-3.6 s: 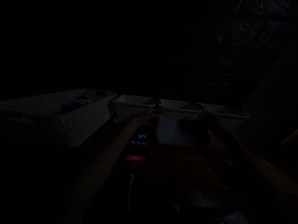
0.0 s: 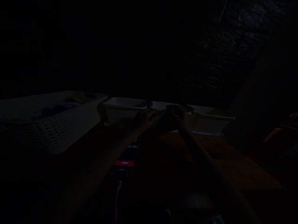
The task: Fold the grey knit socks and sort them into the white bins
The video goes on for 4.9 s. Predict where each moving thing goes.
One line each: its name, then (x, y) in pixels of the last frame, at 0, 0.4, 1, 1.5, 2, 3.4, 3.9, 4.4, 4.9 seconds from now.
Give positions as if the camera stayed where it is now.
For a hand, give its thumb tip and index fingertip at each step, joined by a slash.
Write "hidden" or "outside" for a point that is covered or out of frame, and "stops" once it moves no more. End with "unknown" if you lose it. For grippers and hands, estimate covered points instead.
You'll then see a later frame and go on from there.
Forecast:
grey knit cloth: (163, 122) (163, 123) (164, 123) (163, 122) (162, 123) (152, 117) (152, 117) (153, 116) (154, 114)
left hand: (157, 116)/(158, 116) (158, 115)/(158, 114) (156, 117)/(155, 117) (156, 114)/(156, 114) (156, 114)/(158, 112) (147, 104)/(148, 106) (145, 104)/(146, 106) stops
right hand: (170, 111)/(168, 108) (170, 111)/(168, 109) (170, 111)/(169, 111) (173, 109)/(172, 109) (173, 110)/(173, 110) (170, 110)/(166, 116) (165, 115)/(166, 118) (170, 110)/(169, 107) (161, 117)/(160, 115)

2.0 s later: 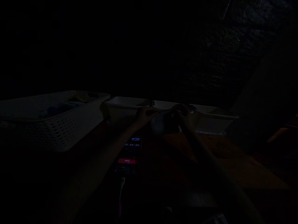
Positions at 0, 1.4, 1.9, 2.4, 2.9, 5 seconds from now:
grey knit cloth: (164, 122) (154, 116) (154, 116) (155, 115) (156, 113) (163, 108)
left hand: (158, 113)/(160, 111) (149, 103)/(150, 105) (147, 103)/(148, 105) (148, 102)/(148, 106) (147, 101)/(148, 105) (158, 116)/(158, 105)
right hand: (175, 109)/(175, 109) (172, 109)/(168, 115) (167, 114)/(168, 117) (172, 109)/(171, 106) (163, 115)/(162, 114) (165, 115)/(167, 114)

